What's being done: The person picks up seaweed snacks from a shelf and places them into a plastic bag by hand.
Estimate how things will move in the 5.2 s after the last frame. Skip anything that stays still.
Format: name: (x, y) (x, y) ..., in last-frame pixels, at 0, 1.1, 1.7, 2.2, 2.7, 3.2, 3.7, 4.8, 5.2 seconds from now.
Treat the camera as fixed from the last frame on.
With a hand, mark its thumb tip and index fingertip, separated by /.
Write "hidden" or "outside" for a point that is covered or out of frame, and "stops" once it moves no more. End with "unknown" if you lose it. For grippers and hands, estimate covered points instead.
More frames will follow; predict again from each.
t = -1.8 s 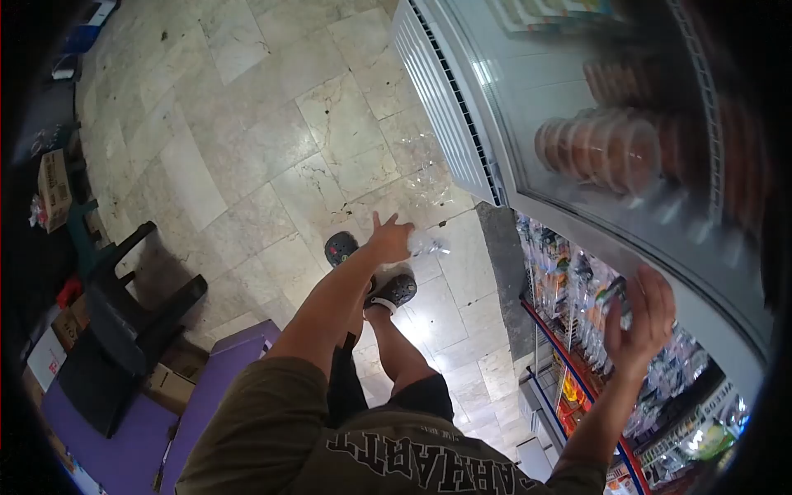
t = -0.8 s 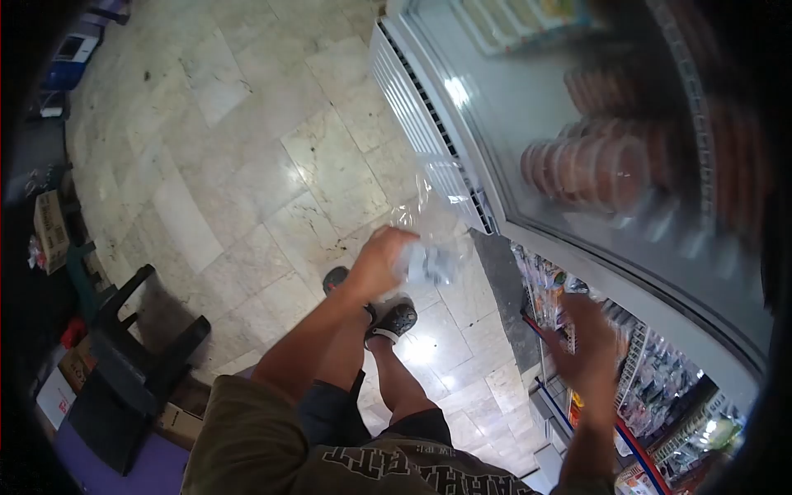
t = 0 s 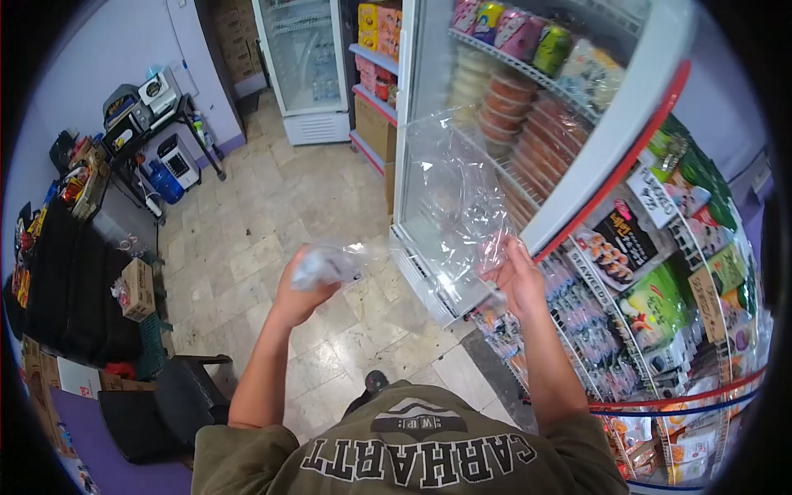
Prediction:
clear plastic bag: (455, 210) (440, 286) (432, 313) (429, 296) (467, 311) (463, 393) (471, 371) (492, 301) (508, 308)
crumpled whitish plastic wrappers: (327, 265) (446, 261) (451, 301) (452, 299) (484, 320) (492, 371) (498, 354) (518, 288) (544, 290)
left hand: (339, 280)/(332, 257) (434, 239)/(471, 209) (439, 265)/(461, 258) (446, 277)/(470, 262) (469, 307)/(492, 286) (426, 411)/(546, 318) (473, 366)/(537, 308) (512, 262)/(530, 251) (531, 269)/(545, 256)
right hand: (514, 241)/(496, 237) (474, 343)/(466, 355) (450, 401)/(504, 336) (408, 314)/(468, 288) (452, 336)/(481, 314) (484, 401)/(481, 387) (458, 393)/(475, 367) (479, 318)/(498, 304) (451, 334)/(468, 331)

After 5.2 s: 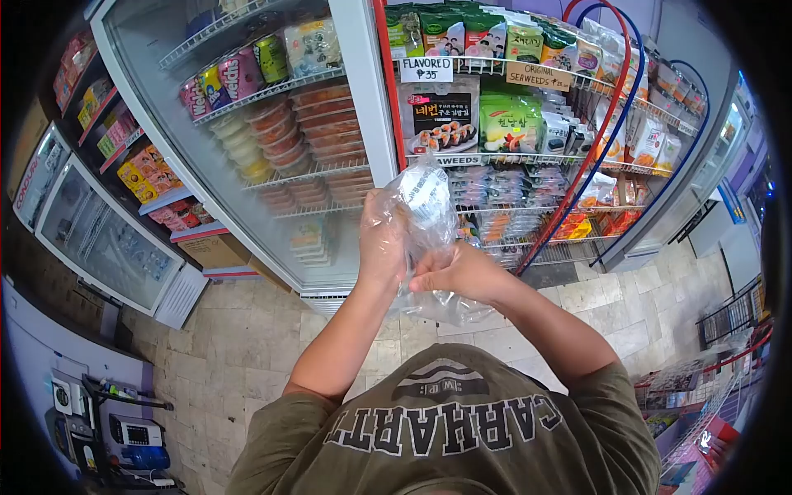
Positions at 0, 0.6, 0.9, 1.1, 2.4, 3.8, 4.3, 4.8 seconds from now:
clear plastic bag: (421, 235) (453, 243) (454, 247) (445, 260) (434, 269) (443, 242) (429, 230) (458, 235)
crumpled whitish plastic wrappers: (426, 199) (460, 253) (451, 281) (447, 273) (428, 278) (447, 246) (425, 228) (458, 235)
left hand: (402, 199)/(401, 183) (429, 248)/(441, 224) (421, 269)/(450, 251) (424, 267)/(441, 232) (462, 317)/(437, 255) (459, 304)/(417, 200) (455, 230)/(436, 202) (475, 238)/(473, 225)
right hand: (413, 291)/(420, 277) (470, 231)/(463, 201) (475, 252)/(449, 234) (466, 262)/(439, 247) (479, 279)/(449, 243) (457, 251)/(453, 229) (439, 260)/(444, 216) (444, 249)/(455, 188)

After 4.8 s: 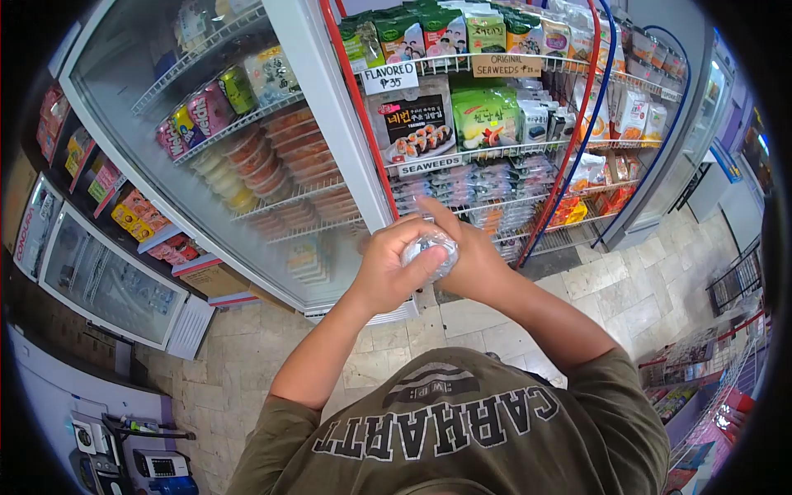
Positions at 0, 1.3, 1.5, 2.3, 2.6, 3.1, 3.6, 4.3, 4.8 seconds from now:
clear plastic bag: (429, 251) (424, 168) (422, 167) (414, 226) (411, 216) (390, 237) (400, 232) (408, 264) (377, 221)
crumpled whitish plastic wrappers: (429, 251) (431, 146) (423, 144) (419, 222) (418, 204) (392, 235) (400, 232) (408, 264) (381, 226)
left hand: (443, 254)/(443, 239) (401, 239)/(387, 166) (445, 234)/(434, 200) (398, 239)/(384, 241) (418, 265)/(419, 277) (399, 266)/(397, 264) (409, 267)/(387, 247) (423, 303)/(399, 243) (367, 237)/(368, 212)
right hand: (420, 265)/(422, 202) (398, 193)/(428, 121) (403, 163)/(426, 127) (404, 257)/(423, 208) (401, 229)/(427, 185) (388, 229)/(397, 224) (420, 211)/(389, 237) (426, 248)/(442, 216) (433, 272)/(444, 219)

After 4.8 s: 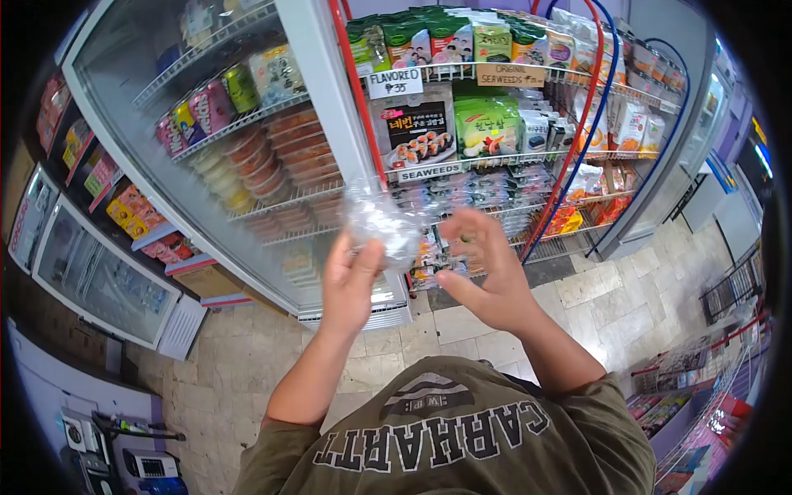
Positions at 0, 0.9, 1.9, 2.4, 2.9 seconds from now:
clear plastic bag: (384, 226) (494, 221) (490, 310) (281, 376) (184, 393)
crumpled whitish plastic wrappers: (387, 231) (500, 222) (492, 309) (281, 376) (184, 393)
left hand: (374, 243)/(374, 217) (508, 268)/(488, 289) (511, 333)/(486, 290) (299, 400)/(274, 362) (189, 399)/(171, 386)
right hand: (439, 279)/(452, 226) (501, 239)/(502, 208) (521, 325)/(470, 312) (295, 389)/(285, 376) (177, 379)/(187, 389)

